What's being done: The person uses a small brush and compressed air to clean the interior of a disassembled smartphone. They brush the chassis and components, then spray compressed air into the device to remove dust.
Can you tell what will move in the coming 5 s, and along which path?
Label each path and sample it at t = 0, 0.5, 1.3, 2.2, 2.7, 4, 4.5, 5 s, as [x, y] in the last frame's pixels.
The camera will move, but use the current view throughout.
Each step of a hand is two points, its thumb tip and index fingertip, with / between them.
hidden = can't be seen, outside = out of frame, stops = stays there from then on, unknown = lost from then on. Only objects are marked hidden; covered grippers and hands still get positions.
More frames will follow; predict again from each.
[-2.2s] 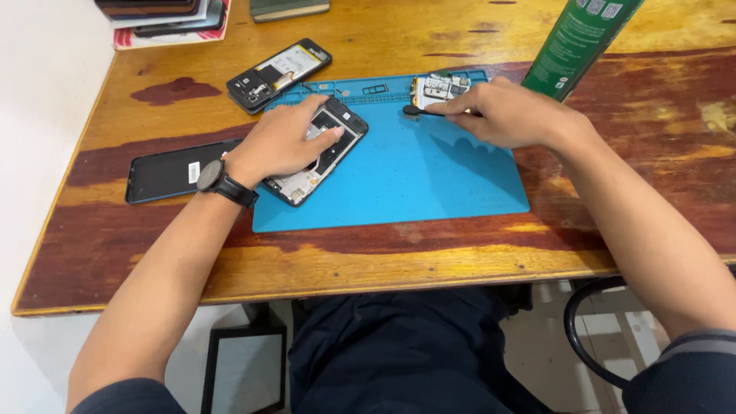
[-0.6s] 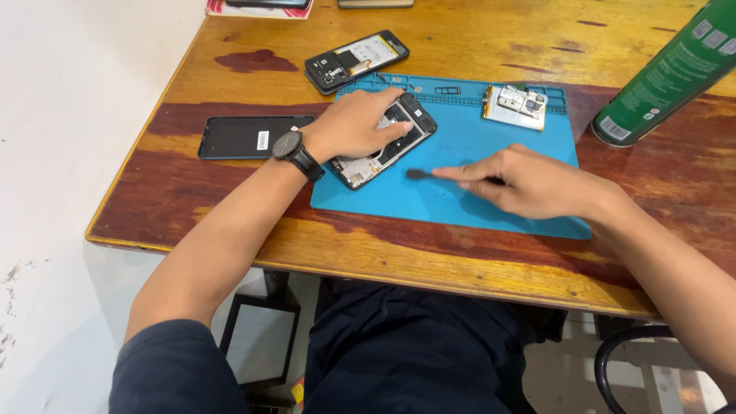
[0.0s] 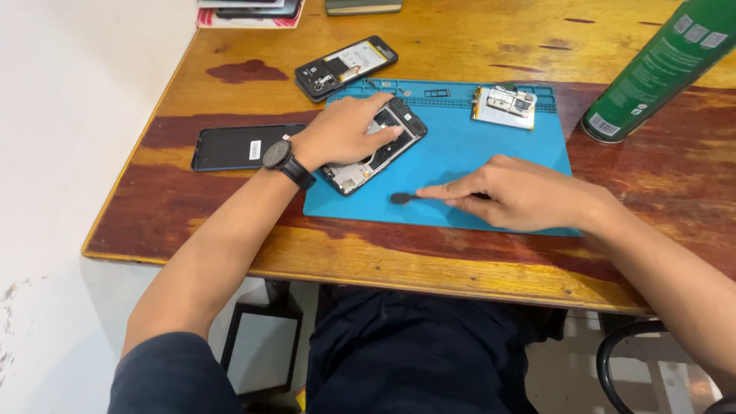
small black brush: [435, 195] [424, 203] [458, 163] [446, 154] [431, 173] [377, 193] [479, 129] [459, 153]
phone chassis with exposed silver midframe: [373, 146] [371, 146] [372, 144] [358, 137] stops
left hand: [396, 132]/[391, 96] [396, 133]/[387, 95] [395, 131]/[385, 94] [381, 127]/[378, 88] [375, 123]/[368, 86] stops
right hand: [461, 204]/[415, 190] [445, 211]/[397, 199] [473, 177]/[438, 159] [467, 171]/[430, 147] [454, 188]/[414, 170] [412, 207]/[378, 192] [486, 114]/[500, 125] [466, 137]/[484, 148]

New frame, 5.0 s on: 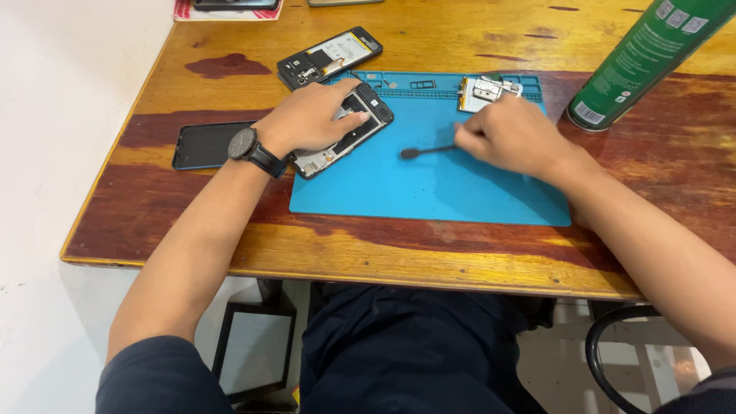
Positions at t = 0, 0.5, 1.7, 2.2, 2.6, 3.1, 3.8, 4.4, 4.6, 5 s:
small black brush: [447, 147] [430, 175] [463, 152] [478, 137] [481, 135] [473, 153] [486, 143] [515, 163] [512, 129] [514, 137]
right hand: [454, 130]/[473, 141] [439, 158]/[459, 168] [470, 136]/[483, 143] [489, 126]/[506, 135] [491, 122]/[508, 135] [482, 140]/[504, 148] [501, 132]/[528, 144] [523, 147]/[551, 156] [523, 120]/[543, 134] [527, 129]/[548, 141]

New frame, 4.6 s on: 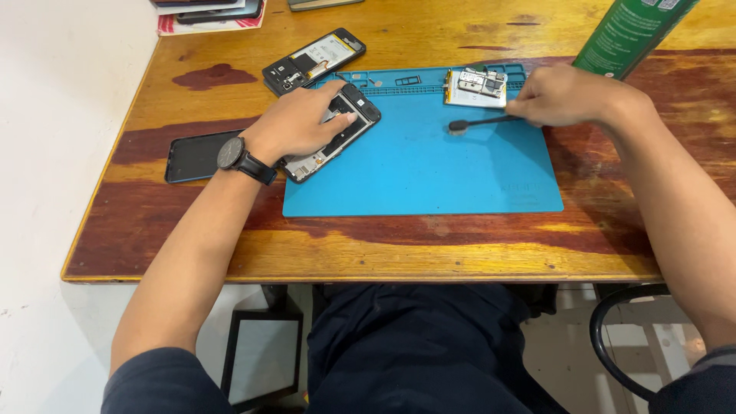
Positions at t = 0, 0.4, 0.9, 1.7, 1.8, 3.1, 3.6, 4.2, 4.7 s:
small black brush: [498, 120] [501, 127] [500, 131] [531, 165] [516, 147] [489, 133] [479, 167] [506, 146] [497, 139]
right hand: [508, 110]/[530, 122] [513, 118]/[535, 129] [501, 126]/[526, 141] [551, 151]/[538, 149] [547, 141]/[528, 139] [510, 112]/[506, 117] [496, 145]/[489, 150] [524, 125]/[519, 132] [511, 122]/[506, 131]

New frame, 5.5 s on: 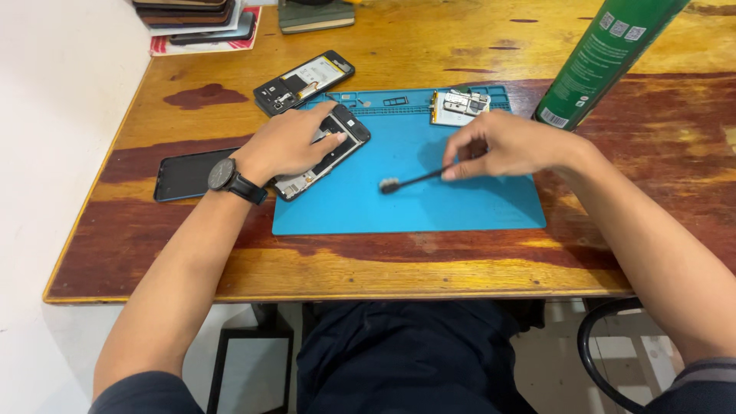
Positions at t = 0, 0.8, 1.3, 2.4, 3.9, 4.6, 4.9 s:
small black brush: [435, 174] [450, 140] [440, 143] [436, 129] [464, 121] [474, 109] [473, 116]
phone chassis with exposed silver midframe: [320, 152] [335, 159] [349, 163] [350, 163] [384, 151] [378, 145] [380, 145]
left hand: [341, 138]/[331, 105] [370, 184]/[371, 124] [379, 192]/[393, 133] [381, 188]/[386, 109] [377, 148]/[362, 139] [378, 150]/[356, 138] [380, 150]/[356, 138]
right hand: [449, 182]/[447, 178] [461, 145]/[463, 136] [453, 150]/[453, 146] [431, 167]/[437, 145] [450, 130]/[471, 129] [464, 119]/[491, 117] [470, 129]/[494, 126]

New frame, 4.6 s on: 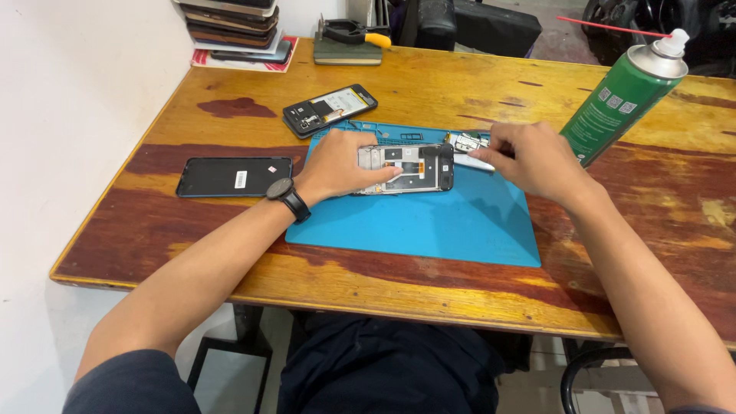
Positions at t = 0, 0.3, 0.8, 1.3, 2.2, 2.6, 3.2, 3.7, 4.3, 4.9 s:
small black brush: [488, 149] [485, 156] [465, 177] [457, 178] [510, 154] [501, 163] [478, 163] [485, 161] [484, 162] [494, 161]
phone chassis with exposed silver midframe: [397, 169] [398, 169] [400, 168] [400, 167] [382, 158] [379, 159] [378, 161] [384, 163] stops
left hand: [397, 173]/[377, 159] [399, 174]/[376, 160] [397, 174]/[376, 156] [398, 175]/[378, 154] [375, 166]/[363, 134] [373, 167]/[362, 135] [383, 161]/[370, 139] [390, 162]/[400, 133] stops
right hand: [478, 157]/[501, 159] [482, 167]/[503, 168] [457, 182]/[483, 179] [451, 184]/[473, 177] [492, 153]/[498, 152] [486, 146]/[480, 131] [484, 148]/[480, 147] [484, 144]/[486, 143] [493, 146]/[484, 144] [487, 155]/[488, 150]

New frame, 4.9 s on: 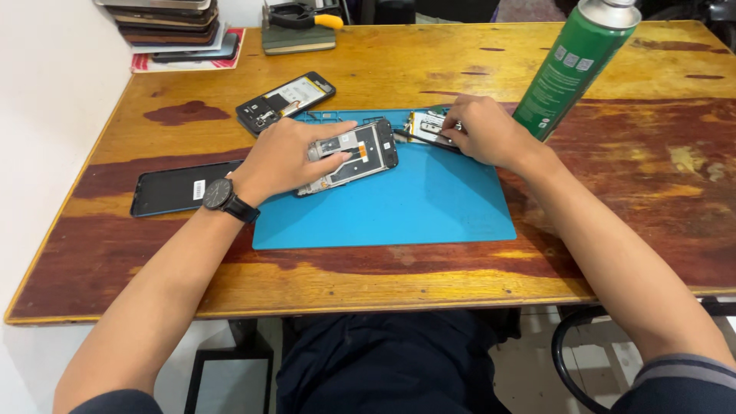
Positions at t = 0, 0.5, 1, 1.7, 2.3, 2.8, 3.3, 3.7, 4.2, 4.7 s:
small black brush: [438, 144] [491, 169] stops
phone chassis with exposed silver midframe: [344, 155] [342, 155] [342, 158] [349, 154] [351, 154] [349, 153] [347, 131] [358, 141] stops
left hand: [347, 159]/[354, 127] [345, 157]/[355, 125] [343, 161]/[354, 127] [353, 157]/[363, 122] [356, 158]/[365, 122] [349, 154]/[334, 97] [341, 114]/[310, 79] [358, 142]/[353, 130] [359, 143]/[356, 133] [361, 142]/[357, 137]
right hand: [448, 134]/[448, 129] [446, 135]/[453, 132] [404, 163]/[402, 154] [387, 157]/[382, 147] [388, 158]/[383, 149] [388, 152]/[385, 147] [396, 140]/[392, 143] [399, 144]/[396, 142] [398, 157]/[390, 144] [402, 153]/[395, 149]

